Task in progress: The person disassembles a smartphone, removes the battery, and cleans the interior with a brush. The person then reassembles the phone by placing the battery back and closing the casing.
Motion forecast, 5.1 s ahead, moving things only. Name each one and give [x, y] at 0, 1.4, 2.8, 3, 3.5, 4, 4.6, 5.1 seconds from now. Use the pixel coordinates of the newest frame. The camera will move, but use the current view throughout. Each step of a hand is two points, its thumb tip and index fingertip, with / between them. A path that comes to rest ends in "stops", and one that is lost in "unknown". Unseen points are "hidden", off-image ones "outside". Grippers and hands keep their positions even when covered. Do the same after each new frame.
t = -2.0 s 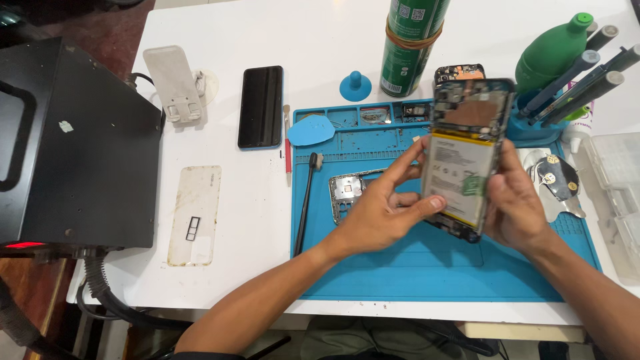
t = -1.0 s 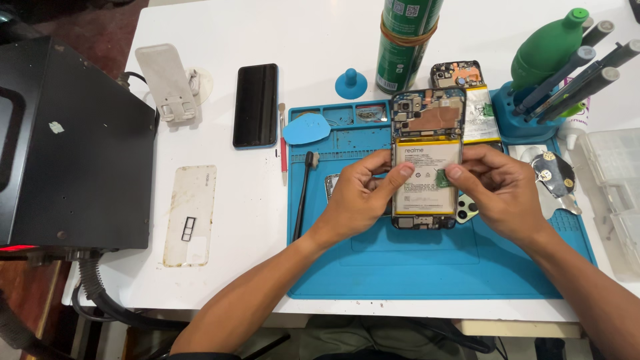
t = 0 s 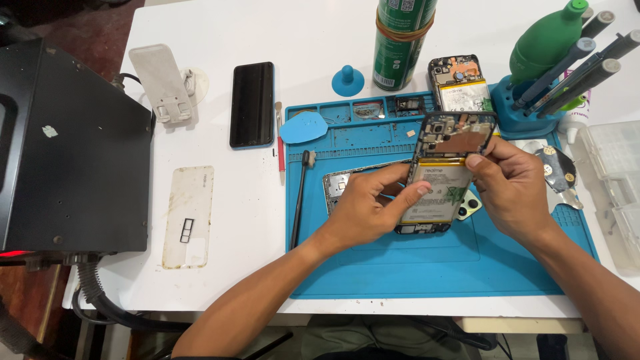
opened smartphone with exposed battery: [443, 173] [446, 180] [447, 180] [448, 181] [374, 144] [346, 163] [387, 167] [397, 172]
left hand: [426, 192]/[428, 186] [427, 197]/[435, 182] [426, 195]/[429, 184] [429, 199]/[433, 188] [354, 136]/[368, 123] [325, 118]/[341, 166] [372, 133]/[372, 161] [407, 163]/[385, 163]
right hand: [473, 156]/[463, 163] [475, 163]/[461, 151] [466, 164]/[460, 149] [470, 163]/[466, 146] [464, 152]/[461, 141] [437, 168]/[437, 159] [543, 100]/[562, 108] [540, 91]/[542, 102]

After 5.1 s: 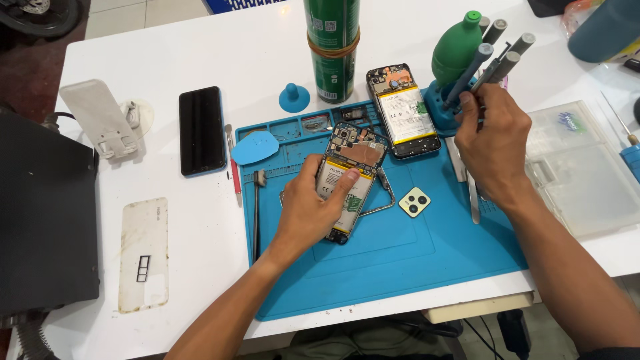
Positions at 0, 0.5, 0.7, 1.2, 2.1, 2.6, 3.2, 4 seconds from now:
opened smartphone with exposed battery: [350, 183] [347, 181] [348, 180] [347, 182] [347, 181] [349, 180] [325, 168] [232, 152]
thin metal pry tool: [483, 78] [468, 99] [440, 127] [437, 131] [515, 79] [491, 81] [490, 70] hidden
left hand: [357, 173]/[338, 175] [356, 172]/[335, 176] [355, 173]/[335, 173] [354, 174]/[335, 174] [355, 172]/[337, 172] [356, 171]/[337, 169] [326, 157]/[324, 152] [224, 126]/[233, 122]
right hand: [465, 94]/[468, 103] [445, 115]/[456, 103] [418, 141]/[432, 124] [412, 147]/[427, 129] [490, 89]/[500, 93] [474, 93]/[485, 98] [419, 136]/[433, 148] [244, 242]/[280, 256]

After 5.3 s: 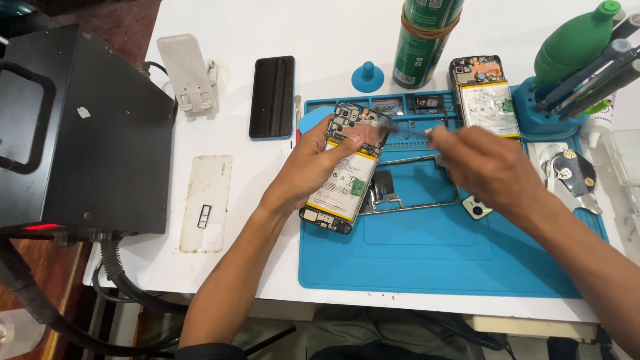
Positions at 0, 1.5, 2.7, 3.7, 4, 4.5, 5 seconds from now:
opened smartphone with exposed battery: [345, 168] [368, 188] [363, 181] [353, 164] [355, 167] [357, 168] [351, 163]
black toothbrush: [432, 141] [426, 150] [435, 148] [439, 146] [422, 161] [407, 164] [376, 211]
left hand: [360, 138]/[363, 127] [391, 167]/[385, 153] [386, 171]/[379, 150] [347, 130]/[360, 132] [349, 136]/[361, 124] [348, 134]/[361, 126] [353, 141]/[356, 129]
right hand: [442, 154]/[433, 135] [439, 160]/[426, 138] [446, 157]/[436, 137] [445, 160]/[441, 139] [435, 171]/[422, 150] [427, 178]/[409, 156] [410, 221]/[375, 199]

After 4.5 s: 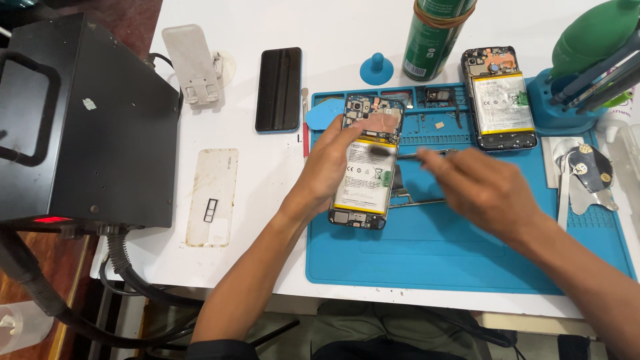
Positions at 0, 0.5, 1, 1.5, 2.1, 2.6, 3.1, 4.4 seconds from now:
opened smartphone with exposed battery: [366, 162] [360, 157] [344, 146] [337, 136] [351, 142] [375, 172] [373, 171] [353, 152]
black toothbrush: [422, 157] [390, 205] [401, 199] [416, 178] [428, 161] [444, 146] [442, 156] [452, 133]
left hand: [358, 127]/[371, 119] [362, 134]/[366, 122] [341, 121]/[341, 106] [333, 117]/[332, 103] [344, 108]/[355, 119] [375, 138]/[407, 152] [358, 123]/[423, 155] [330, 116]/[389, 113]
right hand: [437, 173]/[420, 150] [420, 217]/[385, 194] [426, 209]/[404, 188] [443, 189]/[422, 172] [437, 175]/[430, 156] [453, 157]/[445, 136] [439, 162]/[438, 143] [461, 150]/[449, 126]

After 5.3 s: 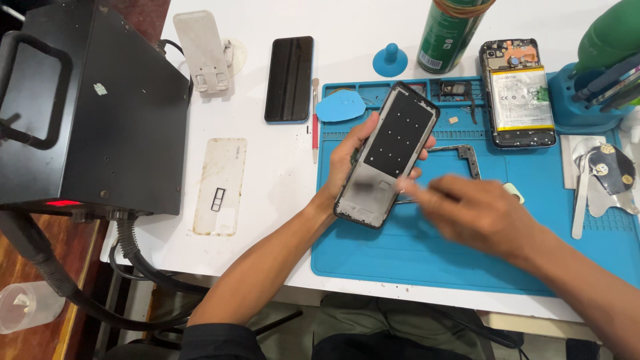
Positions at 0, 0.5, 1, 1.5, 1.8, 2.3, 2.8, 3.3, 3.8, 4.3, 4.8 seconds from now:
opened smartphone with exposed battery: [387, 155] [392, 156] [393, 159] [393, 159] [389, 158] [424, 188] [425, 190] stops
black toothbrush: [416, 191] [429, 165] [432, 149] [430, 163] [409, 187] [503, 164] [493, 146] [488, 142] stops
left hand: [369, 114]/[423, 118] [370, 118]/[421, 121] [374, 119]/[424, 121] [376, 121]/[425, 123] [372, 118]/[424, 125] [420, 148]/[459, 154] [432, 154]/[464, 172] [429, 156]/[461, 165] [431, 157]/[464, 158] [433, 160]/[465, 154] [437, 161]/[471, 163]
right hand: [428, 207]/[402, 185] [442, 184]/[419, 155] [444, 172]/[422, 145] [441, 178]/[422, 153] [420, 200]/[399, 182] [416, 214]/[490, 122] [421, 192]/[463, 127] [417, 206]/[458, 123] [416, 207]/[456, 126] [418, 208]/[460, 131] [421, 207]/[464, 139]

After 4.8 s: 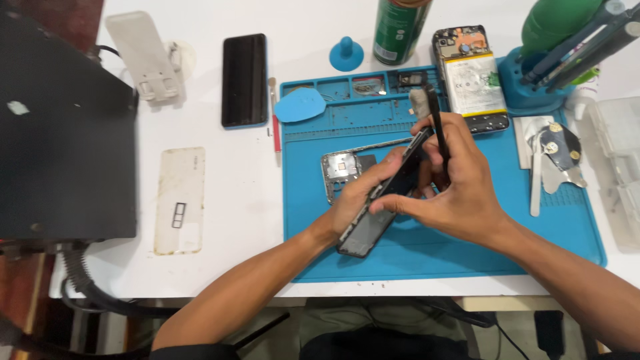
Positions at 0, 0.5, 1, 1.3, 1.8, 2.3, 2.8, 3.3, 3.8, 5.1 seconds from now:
opened smartphone with exposed battery: [386, 191] [385, 193] [382, 195] [380, 196] [380, 197] [385, 200] [384, 200] [385, 202] [383, 208] [375, 180]
black toothbrush: [440, 136] [440, 139] [443, 133] [437, 136] [439, 137] [451, 129] [475, 109] [478, 115] [445, 163] [486, 111]
left hand: [393, 158]/[427, 156] [385, 143]/[425, 172] [378, 146]/[424, 164] [376, 140]/[427, 165] [376, 138]/[429, 163] [378, 140]/[435, 166] [374, 136]/[439, 162] [377, 135]/[442, 164] [382, 131]/[443, 175] [371, 134]/[421, 133]
right hand: [382, 206]/[416, 133] [382, 199]/[413, 134] [384, 193]/[415, 133] [380, 200]/[409, 131] [386, 193]/[409, 132] [394, 178]/[416, 138] [414, 151]/[434, 145] [421, 141]/[454, 148] [422, 165]/[420, 151] [453, 123]/[466, 109]

